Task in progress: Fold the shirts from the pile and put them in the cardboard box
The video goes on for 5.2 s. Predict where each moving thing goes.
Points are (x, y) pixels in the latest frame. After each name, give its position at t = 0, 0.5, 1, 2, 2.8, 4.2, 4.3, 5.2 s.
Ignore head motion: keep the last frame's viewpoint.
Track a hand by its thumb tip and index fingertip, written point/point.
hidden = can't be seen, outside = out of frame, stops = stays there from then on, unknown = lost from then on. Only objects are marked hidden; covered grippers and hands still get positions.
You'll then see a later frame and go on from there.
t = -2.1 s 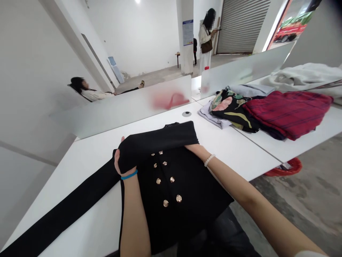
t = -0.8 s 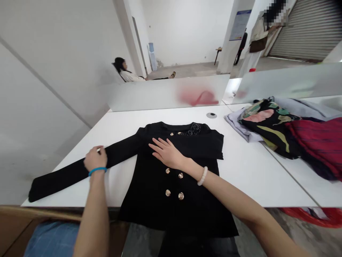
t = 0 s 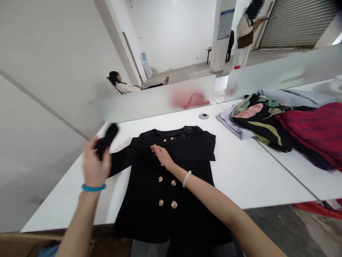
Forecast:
black jacket with gold buttons: (168, 177) (171, 179) (168, 180) (171, 179) (174, 176) (182, 207) (177, 189) (172, 167)
left hand: (110, 149)/(100, 135) (180, 176)/(183, 167) (145, 157)/(142, 151) (145, 156)/(141, 149) (142, 166)/(139, 159) unknown
right hand: (155, 145)/(149, 148) (174, 150)/(170, 138) (194, 141)/(188, 130) (204, 144)/(200, 132) (205, 158)/(202, 150) (269, 210)/(268, 225) (246, 168)/(245, 182) (209, 161)/(207, 154)

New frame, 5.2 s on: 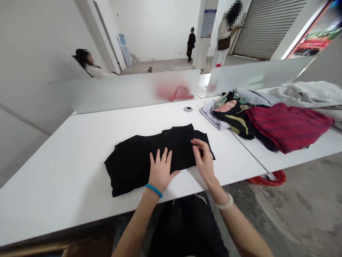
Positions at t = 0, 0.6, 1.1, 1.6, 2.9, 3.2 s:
black jacket with gold buttons: (159, 157) (166, 162) (162, 162) (142, 166) (135, 173) (142, 181)
left hand: (181, 169)/(173, 152) (180, 178)/(180, 164) (165, 167)/(168, 158) unknown
right hand: (195, 149)/(193, 143) (196, 161)/(195, 155) (171, 157)/(177, 146) (142, 188)/(133, 163) (148, 171)/(156, 152) (163, 168)/(169, 158)

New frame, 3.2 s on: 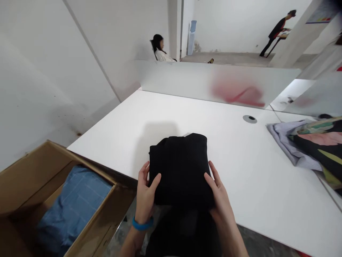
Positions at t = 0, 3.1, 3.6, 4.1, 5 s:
lavender striped shirt: (289, 144) (289, 144) (289, 144) (289, 133) (193, 153)
right hand: (206, 172)/(211, 162) (200, 228)/(194, 227) outside/(331, 176) (295, 144)/(294, 148) (300, 36)/(286, 43)

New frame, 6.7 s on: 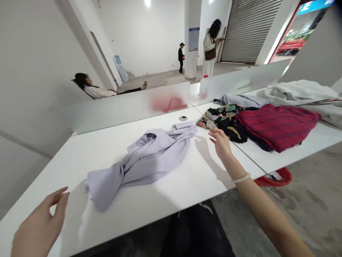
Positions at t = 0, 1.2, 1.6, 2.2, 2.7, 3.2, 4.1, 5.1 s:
lavender striped shirt: (147, 158) (171, 173) (191, 167) (182, 177) (167, 180) (160, 182) (166, 167) (163, 165)
left hand: (79, 184)/(78, 183) (189, 220)/(193, 215) (172, 207)/(176, 195) (164, 180)/(157, 168) (108, 202)/(109, 193) (101, 175)/(104, 172) (137, 138)/(139, 137) (159, 146)/(158, 142)
right hand: (211, 133)/(212, 131) (161, 149)/(161, 143) (229, 119)/(232, 111) (177, 166)/(174, 150) (177, 137)/(172, 134) (232, 107)/(235, 100) (177, 124)/(177, 124) (156, 120)/(153, 121)

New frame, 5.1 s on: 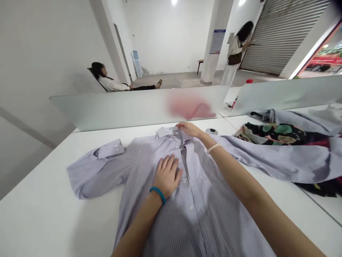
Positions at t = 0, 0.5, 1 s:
left hand: (183, 172)/(180, 163) (197, 182)/(193, 186) (197, 183)/(194, 187)
right hand: (179, 130)/(174, 130) (181, 138)/(175, 139) (182, 141)/(174, 142)

